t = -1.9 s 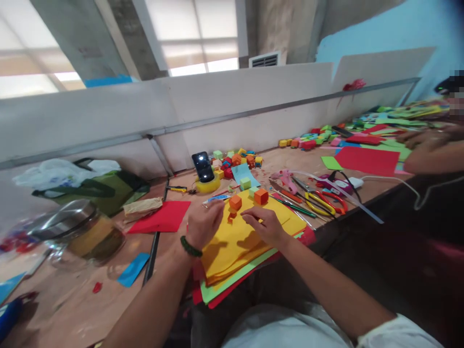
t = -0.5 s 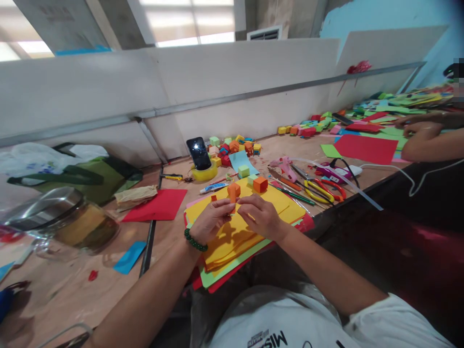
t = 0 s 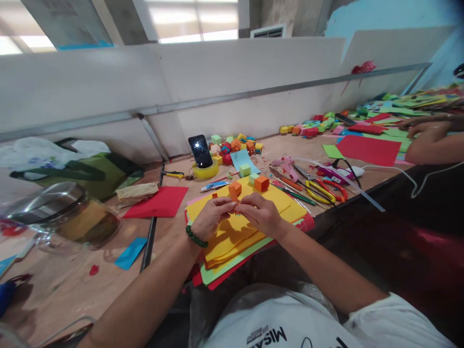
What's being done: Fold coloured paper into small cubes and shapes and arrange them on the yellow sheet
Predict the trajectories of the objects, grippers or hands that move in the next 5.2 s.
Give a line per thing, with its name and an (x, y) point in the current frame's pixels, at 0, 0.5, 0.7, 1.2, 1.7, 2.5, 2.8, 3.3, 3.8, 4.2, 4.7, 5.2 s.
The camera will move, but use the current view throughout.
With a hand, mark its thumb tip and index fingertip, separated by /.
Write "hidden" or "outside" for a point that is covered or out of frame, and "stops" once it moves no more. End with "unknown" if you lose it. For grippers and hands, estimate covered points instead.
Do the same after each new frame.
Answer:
left hand: (240, 204)/(235, 207) (239, 207)/(238, 204) (240, 207)/(240, 207) (245, 206)/(241, 207) (240, 203)/(236, 203) (242, 204)/(237, 203) (245, 203)/(239, 202) (248, 208)/(239, 201) (244, 213)/(240, 219) (237, 208)/(235, 212) (244, 208)/(243, 212) (240, 202)/(238, 206)
right hand: (241, 209)/(234, 211) (241, 203)/(246, 209) (239, 204)/(247, 210) (240, 207)/(245, 210) (239, 205)/(238, 209) (240, 205)/(245, 209) (241, 203)/(245, 208) (241, 206)/(247, 208) (243, 208)/(243, 211) (243, 209)/(233, 210) (242, 202)/(243, 207) (248, 198)/(247, 201)

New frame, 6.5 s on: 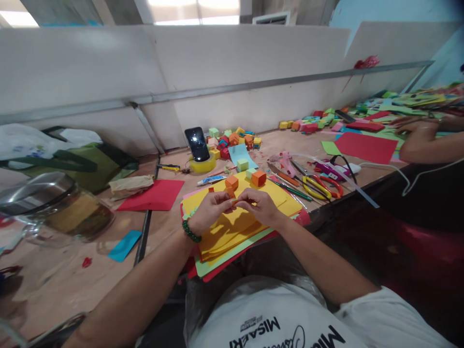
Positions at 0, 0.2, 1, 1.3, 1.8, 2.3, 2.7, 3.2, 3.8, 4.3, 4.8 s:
left hand: (241, 202)/(234, 206) (240, 202)/(233, 208) (238, 195)/(230, 206) (237, 197)/(226, 207) (243, 198)/(231, 206) (244, 202)/(240, 209) (241, 198)/(237, 202) (243, 201)/(241, 207) stops

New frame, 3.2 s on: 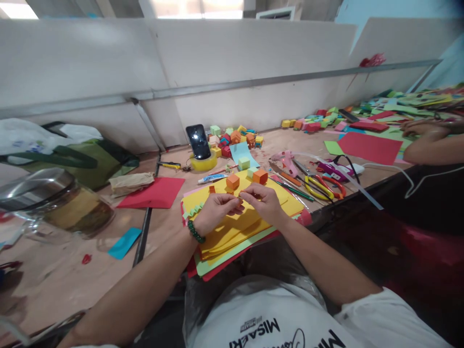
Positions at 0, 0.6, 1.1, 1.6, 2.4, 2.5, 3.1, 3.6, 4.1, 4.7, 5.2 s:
left hand: (245, 200)/(243, 206) (245, 202)/(244, 207) (248, 203)/(245, 209) (246, 201)/(244, 208) (244, 205)/(247, 208) (244, 205)/(247, 209) (246, 203)/(246, 205) (240, 203)/(237, 205) (237, 206)/(239, 209) (233, 208)/(239, 187) (241, 207)/(239, 216)
right hand: (241, 193)/(243, 200) (240, 197)/(243, 202) (240, 195)/(244, 201) (240, 196)/(241, 201) (243, 195)/(245, 200) (244, 195)/(246, 200) (241, 196)/(243, 199) (241, 205)/(231, 204) (234, 203)/(237, 202) (235, 203)/(240, 206) (239, 200)/(242, 205)

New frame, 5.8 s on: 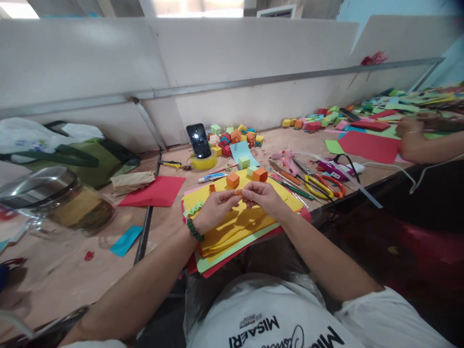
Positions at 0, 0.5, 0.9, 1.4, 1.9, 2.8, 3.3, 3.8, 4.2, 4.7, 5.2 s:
left hand: (243, 197)/(244, 200) (240, 201)/(237, 205) (245, 199)/(239, 205) (244, 198)/(240, 208) (240, 192)/(237, 202) (245, 204)/(239, 212) (243, 195)/(243, 202) (243, 198)/(238, 207) stops
right hand: (241, 191)/(243, 197) (241, 194)/(235, 193) (240, 196)/(234, 196) (242, 196)/(239, 200) (243, 201)/(231, 201) (243, 196)/(241, 201) (239, 195)/(243, 198) (246, 193)/(247, 200) (240, 196)/(239, 198) (239, 201)/(231, 203) (238, 197)/(242, 187)

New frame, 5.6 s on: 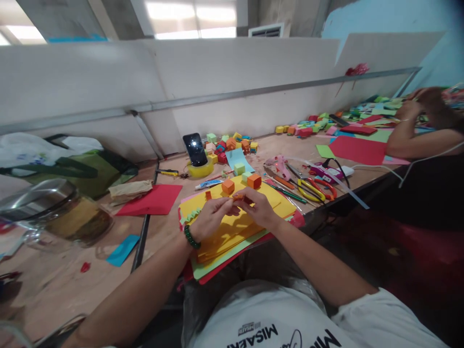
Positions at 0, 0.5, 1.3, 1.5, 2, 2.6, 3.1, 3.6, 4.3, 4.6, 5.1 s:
small orange folded paper strip: (237, 197) (234, 201) (235, 203) (234, 200) (231, 201) (231, 200) (233, 209) (228, 210) (214, 197) (210, 200) (210, 200)
left hand: (235, 200)/(238, 211) (231, 203)/(235, 202) (233, 201)/(236, 205) (234, 204)/(231, 203) (231, 200)/(227, 205) (233, 201)/(228, 203) (233, 210)/(234, 207) (228, 202)/(230, 206) (218, 195)/(216, 196) (205, 186)/(207, 188) (194, 180)/(196, 180)
right hand: (234, 202)/(233, 199) (236, 201)/(233, 201) (239, 198)/(237, 202) (240, 196)/(237, 194) (235, 205)/(235, 206) (233, 206)/(228, 208) (236, 203)/(232, 203) (242, 199)/(236, 198) (250, 164)/(249, 164) (245, 178)/(254, 168) (256, 182)/(249, 172)

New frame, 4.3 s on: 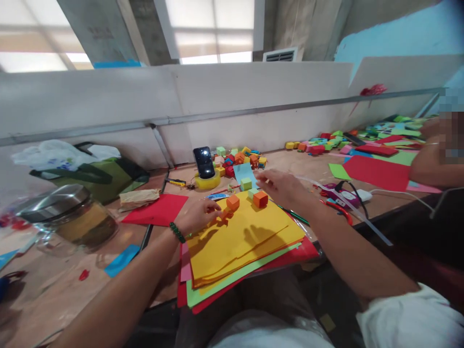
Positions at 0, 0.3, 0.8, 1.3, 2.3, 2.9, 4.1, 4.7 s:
small orange folded paper strip: (218, 214) (214, 216) (214, 216) (214, 216) (214, 216) (214, 216) (208, 212) (210, 219)
open orange paper box: (260, 199) (261, 200) (264, 195) (241, 221) stops
light green zigzag paper strip: (193, 231) (193, 231) (193, 231) (193, 231) (193, 231) (193, 231) (193, 231) (205, 211)
left hand: (221, 212)/(219, 213) (209, 201)/(212, 203) (199, 194)/(201, 194) (218, 208)/(223, 206) (212, 211)/(200, 218) (210, 211)/(206, 203) (213, 215)/(209, 208) (205, 218)/(200, 217)
right hand: (256, 183)/(256, 182) (250, 195)/(261, 186) (262, 202)/(255, 190) (246, 231)/(235, 206) (249, 178)/(248, 181) (247, 181)/(247, 185) (249, 181)/(249, 184) (244, 181)/(246, 186)

